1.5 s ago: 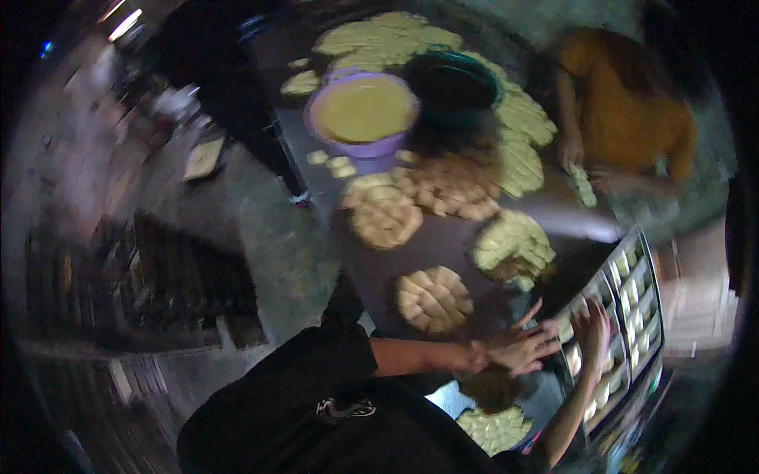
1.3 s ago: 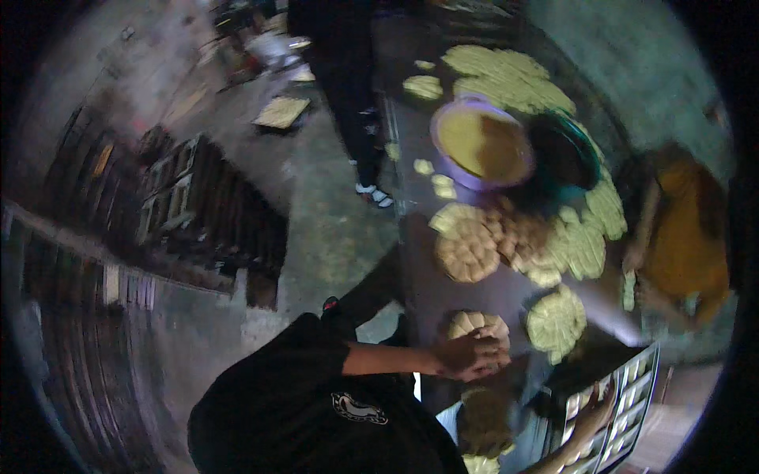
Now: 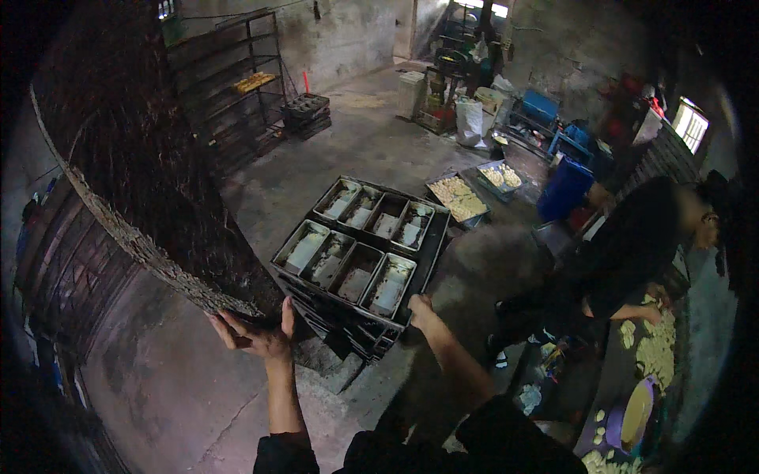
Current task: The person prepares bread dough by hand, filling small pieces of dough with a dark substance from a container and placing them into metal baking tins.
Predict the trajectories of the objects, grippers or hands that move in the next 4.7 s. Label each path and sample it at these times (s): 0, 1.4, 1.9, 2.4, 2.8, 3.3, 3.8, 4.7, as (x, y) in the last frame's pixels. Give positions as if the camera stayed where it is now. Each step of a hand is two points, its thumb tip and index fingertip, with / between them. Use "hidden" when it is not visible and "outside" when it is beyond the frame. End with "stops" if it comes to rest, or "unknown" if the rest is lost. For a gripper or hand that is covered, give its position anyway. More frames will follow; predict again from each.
dark tray of eight metal loaf tins: (362, 248) outside hidden hidden hidden hidden hidden hidden
left hand: (285, 297)/(220, 310) (469, 391)/(472, 383) unknown

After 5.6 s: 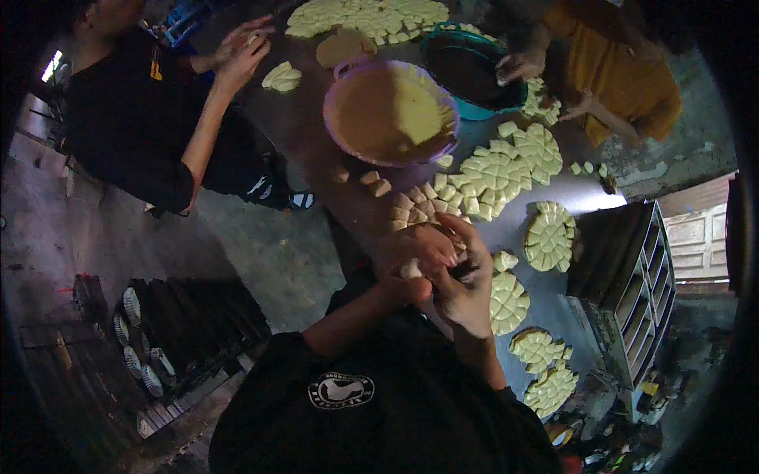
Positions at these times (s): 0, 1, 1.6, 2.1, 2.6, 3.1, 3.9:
small pale dough piece: (412, 270) (387, 182) (465, 270) (479, 328) (425, 281) (427, 288) hidden
left hand: (425, 295)/(444, 256) (353, 192)/(366, 186) (465, 293)/(471, 263) (474, 319)/(480, 311) (426, 271)/(435, 259) (431, 274)/(436, 274) (479, 263)/(505, 250)
right hand: (424, 263)/(441, 210) (393, 163)/(387, 166) (469, 300)/(477, 279) (482, 354)/(486, 339) (424, 304)/(434, 270) (429, 285)/(449, 276) (508, 301)/(512, 290)

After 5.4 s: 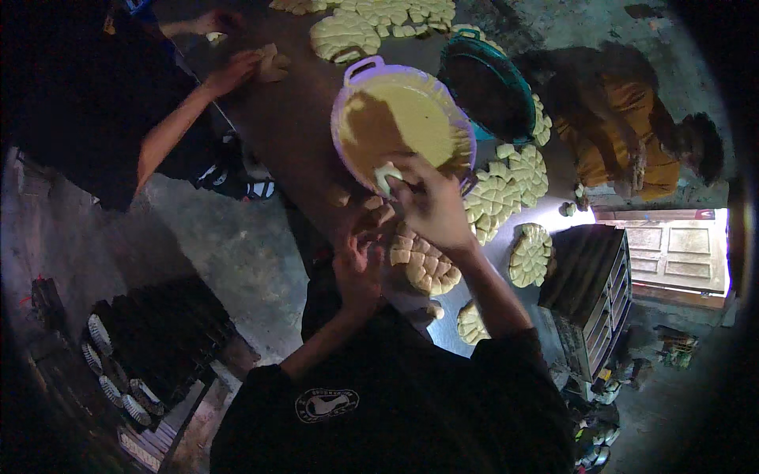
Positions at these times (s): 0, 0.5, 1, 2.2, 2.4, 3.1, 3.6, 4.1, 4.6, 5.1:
small pale dough piece: (387, 178) (379, 203) (495, 313) (479, 342) (430, 331) (438, 313) stops
small pale dough piece: hidden hidden hidden hidden hidden (476, 304) (477, 333) (534, 355) (448, 302) (387, 182)
left hand: (380, 243)/(356, 213) (355, 224)/(367, 203) (490, 330)/(493, 293) (463, 331)/(474, 328) (426, 328)/(425, 323) (424, 297)/(423, 290) (474, 332)/(476, 321) (537, 356)/(543, 332) (467, 330)/(474, 277) (369, 237)/(375, 234)
right hand: (396, 188)/(391, 160) (395, 201)/(394, 172) (491, 331)/(505, 316) (472, 356)/(498, 329) (422, 342)/(443, 322) (477, 294)/(484, 283) (495, 332)/(497, 320) (533, 359)/(542, 355) (476, 310)/(481, 259) (395, 194)/(383, 173)

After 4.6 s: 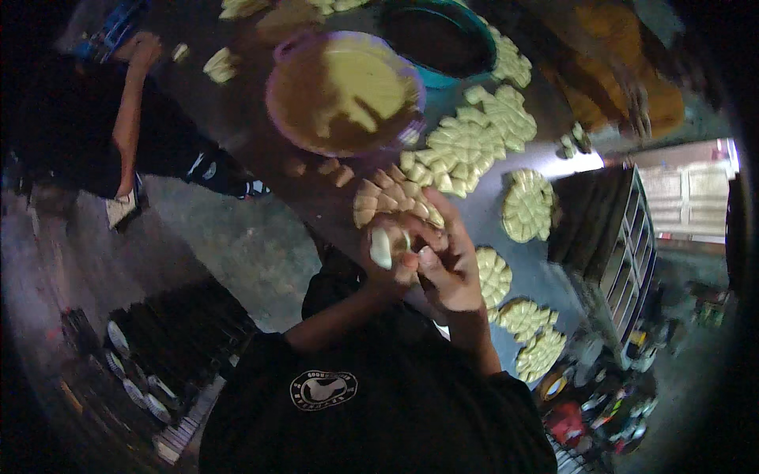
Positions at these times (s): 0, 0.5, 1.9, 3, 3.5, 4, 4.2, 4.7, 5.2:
small pale dough piece: (384, 246) (332, 144) (482, 365) (446, 286) (433, 278) stops
small pale dough piece: hidden hidden hidden hidden (483, 304) (502, 326) (504, 316) (407, 188) (421, 57)
left hand: (412, 278)/(414, 214) (323, 201)/(335, 198) (485, 342)/(491, 333) (406, 273)/(409, 270) (426, 305)/(436, 298) (426, 283)/(439, 271) (459, 292)/(459, 269) (424, 202)/(421, 163) (402, 131)/(397, 108)
right hand: (418, 252)/(424, 195) (342, 153)/(328, 136) (491, 374)/(493, 372) (447, 294)/(458, 286) (483, 317)/(494, 306) (498, 333)/(505, 327) (497, 322)/(509, 310) (432, 187)/(442, 146) (412, 48)/(418, 57)

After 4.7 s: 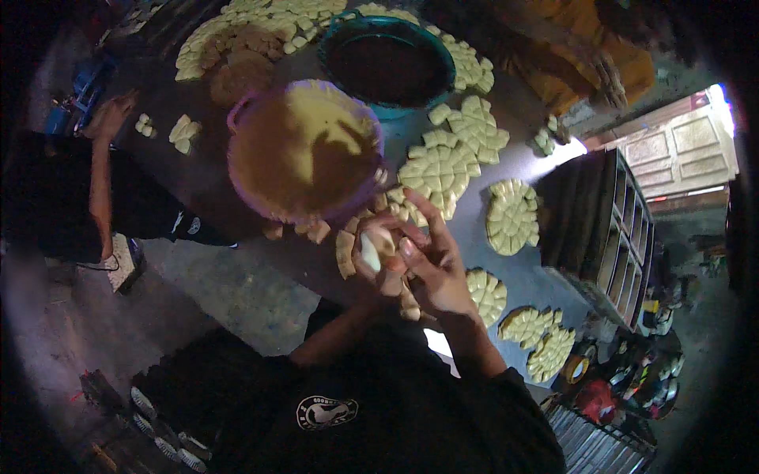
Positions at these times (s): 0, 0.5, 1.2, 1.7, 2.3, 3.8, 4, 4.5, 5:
small pale dough piece: (375, 250) (372, 88) (474, 252) (533, 348) (520, 378) (426, 305) (426, 307) stops
small pale dough piece: hidden hidden hidden hidden hidden hidden hidden (345, 259) (469, 332)
left hand: (392, 263)/(387, 218) (364, 186)/(357, 159) (467, 278)/(473, 235) (511, 340)/(522, 324) (504, 357)/(514, 352) (378, 331)/(371, 298) (361, 316)/(360, 292) (307, 238)/(331, 222) (446, 409)/(470, 335)
right hand: (398, 247)/(405, 198) (365, 84)/(375, 90) (475, 281)/(486, 246) (516, 360)/(529, 348) (506, 390)/(519, 382) (423, 305)/(430, 296) (411, 300)/(417, 285) (351, 304)/(344, 292) (467, 335)/(491, 301)

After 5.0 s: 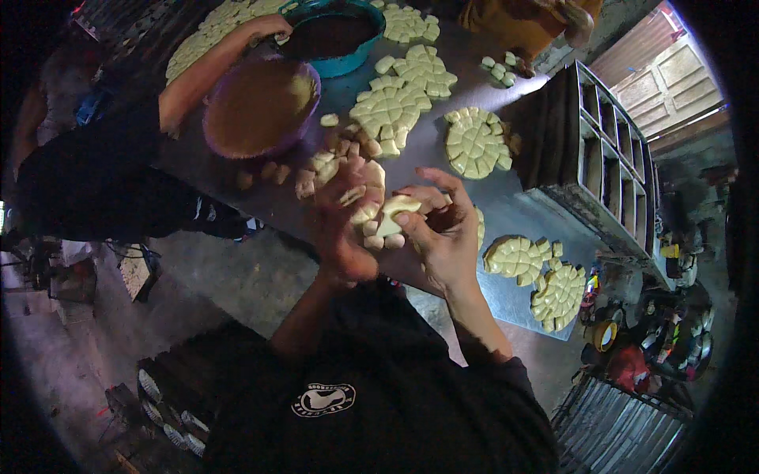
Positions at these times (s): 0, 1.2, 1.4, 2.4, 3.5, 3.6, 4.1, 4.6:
small pale dough piece: (397, 213) (305, 73) (330, 116) (463, 303) (348, 244) (355, 245) hidden hidden
small pale dough piece: hidden hidden hidden hidden hidden hidden (310, 183) (352, 246)
left hand: (354, 279)/(373, 191) (279, 116)/(291, 106) (297, 122)/(320, 115) (460, 278)/(464, 269) (313, 234)/(325, 225) (306, 228)/(320, 222) (276, 171)/(305, 161) (303, 184)/(310, 170)
right hand: (396, 216)/(415, 176) (312, 48)/(305, 53) (339, 105)/(341, 87) (479, 314)/(479, 305) (360, 246)/(362, 238) (369, 250)/(368, 232) (314, 202)/(303, 189) (361, 250)/(356, 236)

